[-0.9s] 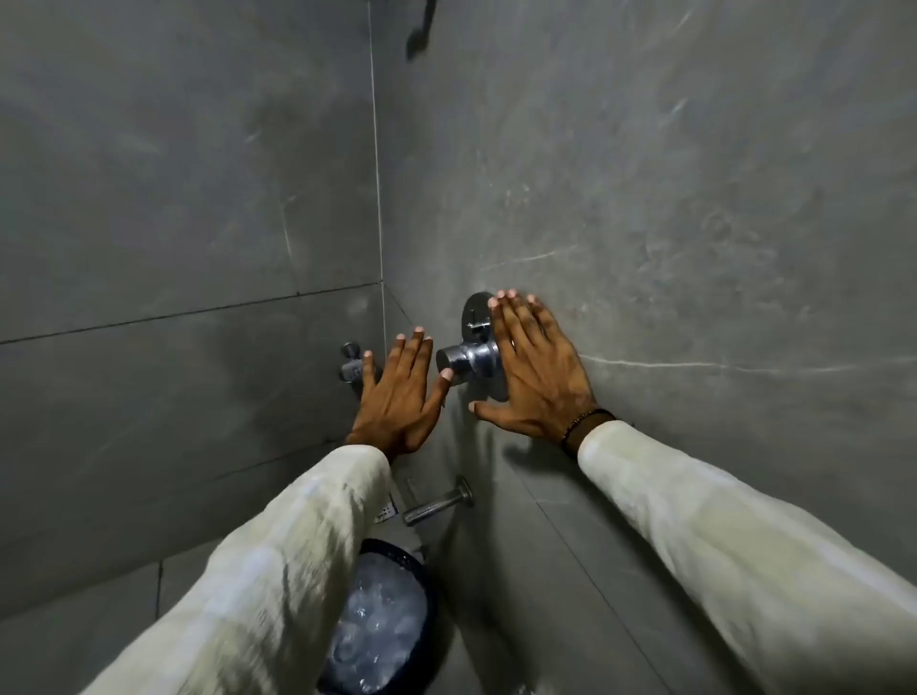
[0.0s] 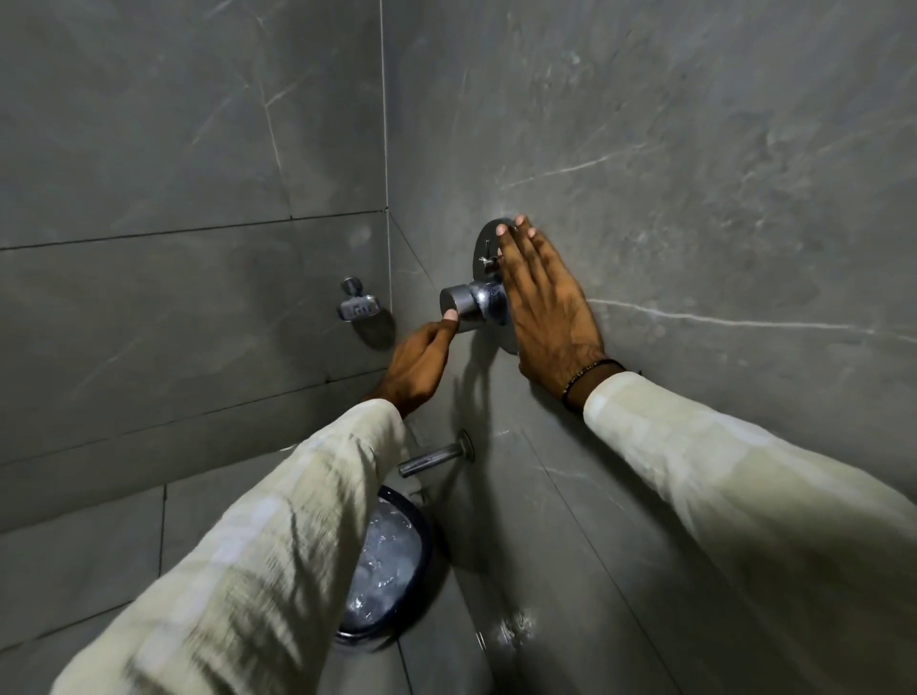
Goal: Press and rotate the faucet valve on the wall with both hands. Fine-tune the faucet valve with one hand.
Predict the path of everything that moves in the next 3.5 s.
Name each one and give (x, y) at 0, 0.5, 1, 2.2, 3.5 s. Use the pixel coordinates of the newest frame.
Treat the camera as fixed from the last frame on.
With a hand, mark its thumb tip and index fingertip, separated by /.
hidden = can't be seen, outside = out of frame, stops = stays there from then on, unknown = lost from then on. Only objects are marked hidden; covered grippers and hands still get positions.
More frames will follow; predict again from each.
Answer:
chrome faucet valve handle: (466, 305) (465, 304) (465, 301) (466, 302) (488, 278)
left hand: (451, 311)/(457, 331) (448, 302)/(452, 337) (452, 298)/(440, 346) (463, 283)/(453, 309) (485, 285)/(487, 264)

